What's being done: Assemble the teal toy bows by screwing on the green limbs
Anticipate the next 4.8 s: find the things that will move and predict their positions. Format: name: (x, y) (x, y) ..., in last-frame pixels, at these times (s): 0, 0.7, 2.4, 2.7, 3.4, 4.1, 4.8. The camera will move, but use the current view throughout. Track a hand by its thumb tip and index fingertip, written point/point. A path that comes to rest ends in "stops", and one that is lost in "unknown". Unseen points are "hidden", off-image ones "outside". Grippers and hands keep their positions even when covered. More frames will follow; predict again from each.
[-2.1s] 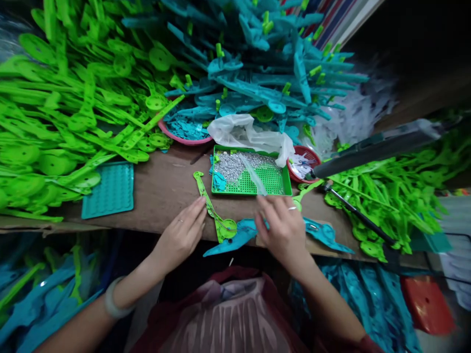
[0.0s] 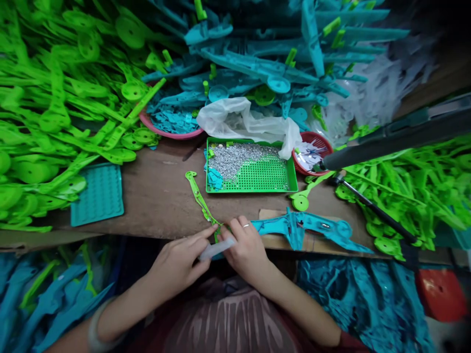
clear plastic blade insert: (216, 250) (187, 238) (199, 219) stops
green limb cover half: hidden hidden outside outside (201, 205) (213, 207) (208, 223)
left hand: (207, 254)/(212, 253) (207, 247)/(212, 247) (79, 101)/(69, 97) (25, 80)/(11, 75) (201, 248)/(188, 220) (217, 256)/(213, 222) (224, 274)/(226, 248)
right hand: (221, 234)/(220, 236) (226, 225)/(226, 229) unknown

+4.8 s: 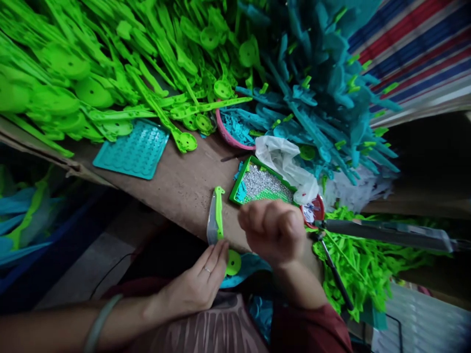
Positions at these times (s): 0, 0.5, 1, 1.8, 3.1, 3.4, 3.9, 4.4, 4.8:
green limb cover half: (220, 224) (216, 199) (227, 214) stops
grey electric screwdriver: (386, 234) (386, 234) (381, 225) (397, 236) (398, 241) (389, 231) (391, 231) (381, 219) (326, 198)
left hand: (220, 278)/(230, 254) (212, 270)/(226, 254) (260, 198)/(280, 182) (264, 189)/(270, 181) (279, 210)/(268, 210) (275, 205)/(263, 208) (268, 206)/(262, 204) (254, 229)/(247, 231) (234, 273)/(242, 260)
right hand: (257, 203)/(252, 228) (232, 241)/(234, 250) (355, 228)/(359, 213) (346, 229)/(347, 213) (345, 229)/(349, 217) (337, 220)/(345, 209) (342, 219)/(350, 207) (337, 206)/(343, 198) (297, 192)/(301, 179)

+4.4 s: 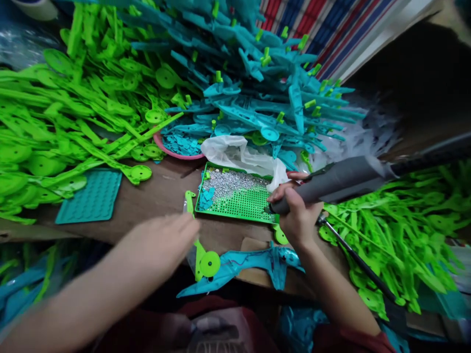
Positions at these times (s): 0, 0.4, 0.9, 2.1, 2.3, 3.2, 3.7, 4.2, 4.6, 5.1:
grey electric screwdriver: (333, 184) (273, 181) (261, 185) (256, 224) (254, 192) (164, 233) (252, 184) (259, 180) (220, 167) (255, 175)
left hand: (199, 239)/(204, 241) (202, 291)/(214, 274) (198, 279)/(215, 268) (200, 264)/(212, 259) (202, 270)/(216, 263) (201, 277)/(215, 275) (208, 274)/(219, 265) (206, 278)/(217, 270) (207, 278)/(215, 270) (191, 268)/(204, 262)
right hand: (284, 185)/(292, 174) (237, 186)/(245, 170) (232, 191)/(239, 179) (227, 213)/(232, 191) (226, 192)/(231, 179) (177, 248)/(178, 243) (229, 184)/(230, 174) (225, 179)/(225, 169) (165, 181)/(175, 170) (184, 183)/(188, 165)

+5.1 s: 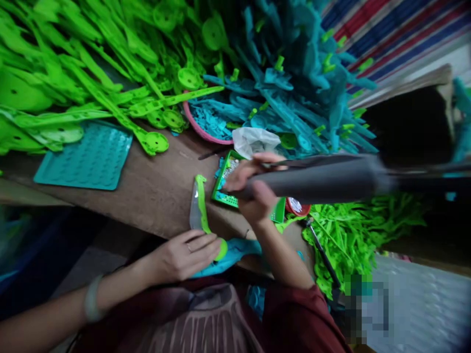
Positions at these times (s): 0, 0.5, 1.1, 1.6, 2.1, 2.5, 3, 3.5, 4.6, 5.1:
teal toy bow body: (249, 248) (248, 241) (232, 255) (239, 252) (245, 248) (250, 246) (250, 246) (257, 246) (263, 249) (263, 249)
clear plastic blade insert: (194, 212) (194, 212) (201, 216) hidden hidden hidden hidden (160, 167) stops
green limb cover half: (203, 214) (203, 214) (203, 212) (188, 193) (175, 177) (166, 165) stops
grey electric screwdriver: (313, 182) (379, 255) (349, 199) stops
green limb half: hidden hidden hidden hidden hidden hidden (423, 246) (277, 250) (247, 249) (247, 314)
left hand: (205, 254)/(218, 249) (219, 255)/(233, 235) (234, 267)/(259, 266) unknown
right hand: (255, 177)/(248, 155) (348, 252)/(360, 252) (275, 266)/(274, 258) (319, 292)/(307, 276) (302, 270)/(298, 264) (263, 286)/(264, 277) (287, 295)/(277, 287) (330, 303)/(308, 302) (269, 271)/(262, 270) (270, 294)/(269, 290)

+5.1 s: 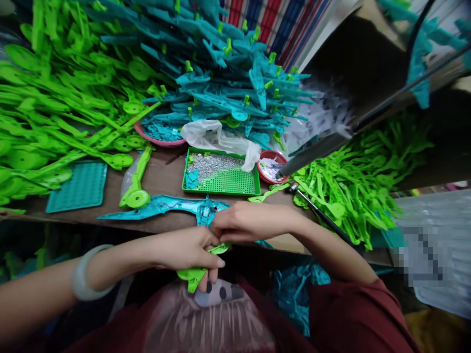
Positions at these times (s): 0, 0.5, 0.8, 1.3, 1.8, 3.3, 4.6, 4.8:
green limb half: (202, 265) (194, 267) (214, 213) (223, 193) (217, 181) (228, 204) (233, 203) (233, 201)
left hand: (228, 268)/(218, 276) (235, 248)/(210, 279) (224, 219)/(222, 235) (200, 214)/(209, 201) (211, 201)/(210, 208) (224, 219)/(230, 212) (225, 215)/(220, 218) (223, 214)/(219, 219)
right hand: (221, 245)/(225, 245) (218, 243)/(222, 244) (237, 217)/(234, 205) (244, 208)/(241, 204) (232, 231)/(231, 232) (242, 201)/(237, 206) (238, 201)/(233, 204) (238, 203)/(235, 206)

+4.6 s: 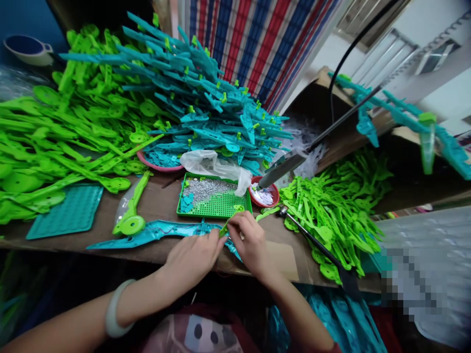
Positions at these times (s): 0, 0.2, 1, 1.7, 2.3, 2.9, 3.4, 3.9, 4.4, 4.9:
green limb half: (227, 227) (226, 224) (229, 226) (232, 227) (232, 227) (237, 231) (261, 243) (283, 254) (271, 243) (265, 241)
left hand: (219, 239)/(213, 243) (216, 238)/(213, 244) (221, 241)/(214, 249) (224, 241)/(217, 250) (222, 243)/(216, 251) (230, 245)/(224, 252) (258, 264)/(240, 213) (262, 266)/(259, 272) (249, 263)/(250, 263) (243, 256)/(241, 258)
right hand: (231, 224)/(227, 227) (231, 227)/(228, 230) (232, 233)/(229, 233) (235, 234)/(234, 234) (233, 234)/(231, 236) (238, 235)/(240, 232) unknown

